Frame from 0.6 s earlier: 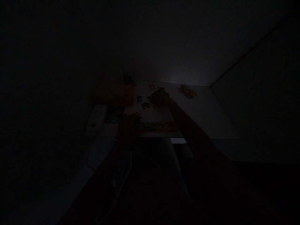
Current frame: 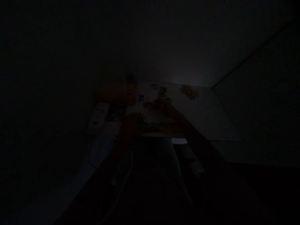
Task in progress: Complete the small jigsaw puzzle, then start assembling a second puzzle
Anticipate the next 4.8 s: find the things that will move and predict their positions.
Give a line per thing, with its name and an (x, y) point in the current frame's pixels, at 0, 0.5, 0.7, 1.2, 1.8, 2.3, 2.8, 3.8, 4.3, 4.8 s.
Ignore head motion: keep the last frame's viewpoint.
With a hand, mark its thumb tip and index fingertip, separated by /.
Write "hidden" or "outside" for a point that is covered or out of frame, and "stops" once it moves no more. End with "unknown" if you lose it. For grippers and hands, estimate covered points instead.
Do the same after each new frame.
red-orange puzzle piece: (156, 104) (146, 106) (145, 104) (146, 101) (145, 106) (142, 106) stops
green and yellow puzzle piece: (148, 106) (147, 103) (146, 102) (150, 97) stops
right hand: (154, 103)/(153, 104) (146, 105)/(146, 106) (146, 102)/(145, 103) (147, 97)/(148, 99) (147, 106)/(146, 104) (140, 106)/(139, 103) (148, 120)/(144, 113) (157, 119)/(155, 111) (183, 120)/(182, 115) (181, 119)/(181, 116)

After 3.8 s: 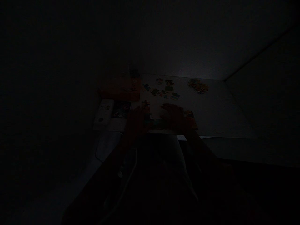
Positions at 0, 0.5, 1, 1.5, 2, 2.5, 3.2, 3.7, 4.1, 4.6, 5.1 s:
pale teal puzzle piece: (175, 95) (175, 95) (175, 95) (175, 95) (176, 96) (189, 99) (196, 104) (193, 105) (194, 103) (180, 93) hidden
right hand: (162, 116)/(160, 107) (190, 116)/(189, 111) (188, 116)/(188, 112) (191, 112)/(195, 106) (173, 100)/(177, 96) (186, 104)/(190, 99) (194, 109)/(197, 104) (189, 111)/(194, 105) (193, 108)/(195, 104) (173, 97)/(176, 93) (148, 91)/(148, 84)

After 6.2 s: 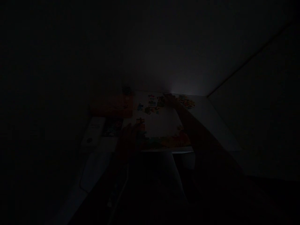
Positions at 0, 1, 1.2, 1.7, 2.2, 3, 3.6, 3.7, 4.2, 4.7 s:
orange and dark green puzzle piece: hidden (180, 110) (186, 112) (188, 111) (185, 112) (180, 121) stops

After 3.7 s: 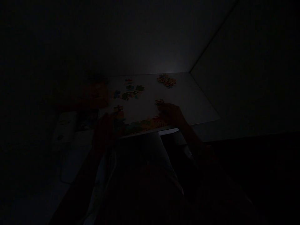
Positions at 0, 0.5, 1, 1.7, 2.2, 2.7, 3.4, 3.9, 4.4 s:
green and yellow puzzle piece: (126, 96) (126, 96) (126, 96) (126, 96) (126, 96) (126, 98) (130, 106) (132, 104) hidden
multicoloured puzzle piece with white patches: (134, 95) (134, 95) (134, 95) (136, 96) (143, 103) hidden hidden hidden hidden
right hand: (161, 112)/(158, 108) (159, 115)/(158, 108) (161, 116)/(159, 109) (137, 102)/(136, 94) (146, 110)/(144, 102) (127, 100)/(128, 94) (131, 111)/(129, 102) (131, 106)/(134, 100) unknown

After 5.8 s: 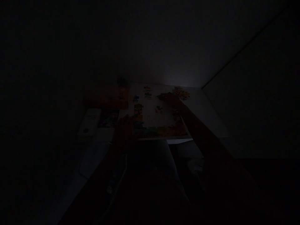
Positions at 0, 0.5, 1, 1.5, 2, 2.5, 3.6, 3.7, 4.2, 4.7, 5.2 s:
dark green puzzle piece: (161, 97) (166, 100) (170, 102) (170, 104) (170, 104) (171, 103) (174, 106) stops

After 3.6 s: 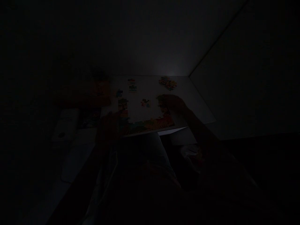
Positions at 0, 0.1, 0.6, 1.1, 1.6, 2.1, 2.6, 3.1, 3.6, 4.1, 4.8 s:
multicoloured puzzle piece with white patches: (145, 103) (145, 103) (145, 103) (145, 103) (146, 103) (144, 105) (132, 101) stops
right hand: (164, 103)/(159, 100) (163, 105)/(159, 101) (162, 108)/(160, 102) (148, 106)/(148, 100) (149, 105)/(149, 97) (145, 107)/(146, 101) (132, 103)/(130, 100) (133, 104)/(131, 102) (133, 103)/(130, 97) (135, 95)/(136, 90) (130, 81)/(134, 80)

